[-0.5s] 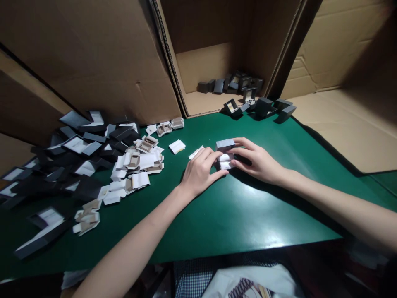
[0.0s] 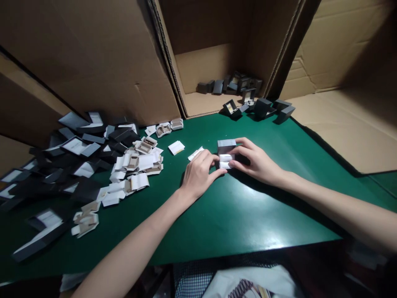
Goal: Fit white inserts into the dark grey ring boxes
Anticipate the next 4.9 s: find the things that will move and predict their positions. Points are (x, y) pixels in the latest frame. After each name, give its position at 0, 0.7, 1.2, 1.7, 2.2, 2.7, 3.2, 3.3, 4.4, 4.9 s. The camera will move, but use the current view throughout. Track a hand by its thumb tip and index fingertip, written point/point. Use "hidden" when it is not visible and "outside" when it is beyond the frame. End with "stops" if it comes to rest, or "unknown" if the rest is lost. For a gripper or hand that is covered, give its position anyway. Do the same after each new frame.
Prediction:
dark grey ring box: (227, 150) (230, 149) (229, 148) (229, 149) (229, 149) (229, 149) (231, 151) (231, 151) (228, 150) (217, 148)
white folded insert: (226, 161) (227, 162) (229, 162) (231, 164) (231, 165) (233, 164) hidden hidden (230, 162) hidden
left hand: (226, 171)/(220, 163) (223, 168)/(224, 162) (225, 167)/(228, 159) (228, 169)/(231, 158) (230, 170)/(232, 163) (230, 171)/(232, 164) (232, 174)/(232, 172) (232, 174)/(231, 173) (227, 175)/(228, 167) unknown
right hand: (232, 163)/(229, 157) (232, 158)/(230, 158) (233, 158)/(226, 154) (234, 156)/(228, 156) (234, 159)/(235, 163) (232, 153)/(233, 156) (233, 154)/(231, 156) (233, 154)/(231, 155) (237, 156)/(229, 155) (196, 171)/(186, 179)

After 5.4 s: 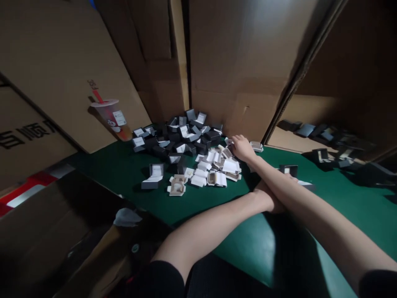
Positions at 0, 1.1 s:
small white card insert: (229, 142) (274, 127)
left hand: (289, 199)/(293, 189) (289, 194)/(293, 181)
right hand: (232, 143)/(227, 139) (285, 126)/(275, 124)

